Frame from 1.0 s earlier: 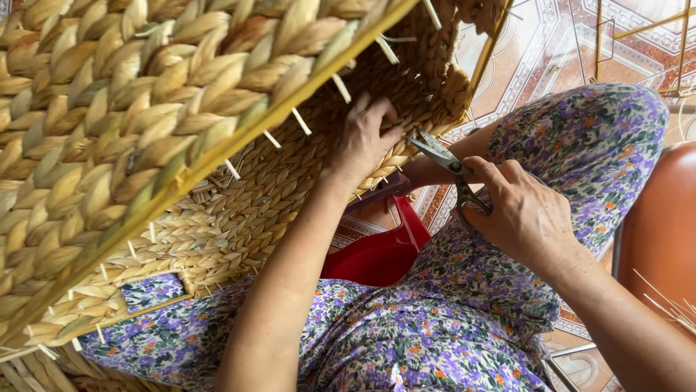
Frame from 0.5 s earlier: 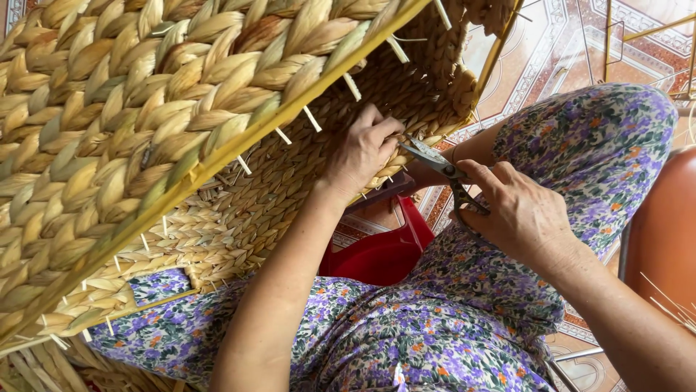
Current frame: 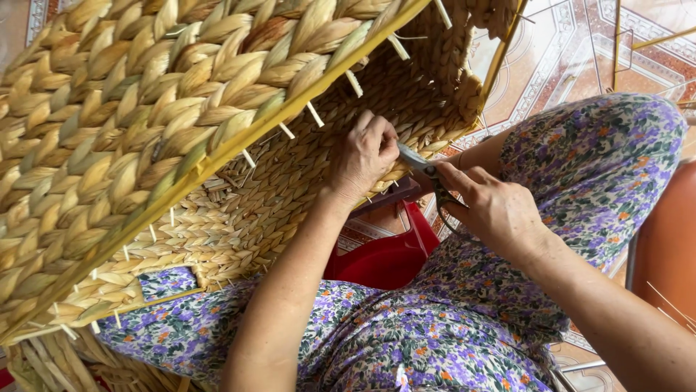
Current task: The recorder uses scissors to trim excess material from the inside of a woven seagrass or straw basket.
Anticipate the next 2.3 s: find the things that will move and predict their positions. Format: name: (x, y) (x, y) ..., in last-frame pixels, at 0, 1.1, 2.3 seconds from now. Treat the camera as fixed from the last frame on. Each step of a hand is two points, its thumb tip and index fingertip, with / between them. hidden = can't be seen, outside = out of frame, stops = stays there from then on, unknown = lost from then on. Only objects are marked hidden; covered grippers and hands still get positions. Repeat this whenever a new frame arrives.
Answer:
woven straw basket: (239, 147) outside outside
metal scissors: (431, 172) (490, 59) (469, 42)
left hand: (392, 138)/(385, 137) (138, 1)/outside outside
right hand: (447, 206)/(440, 159) (504, 47)/(480, 62) (469, 30)/(457, 37)

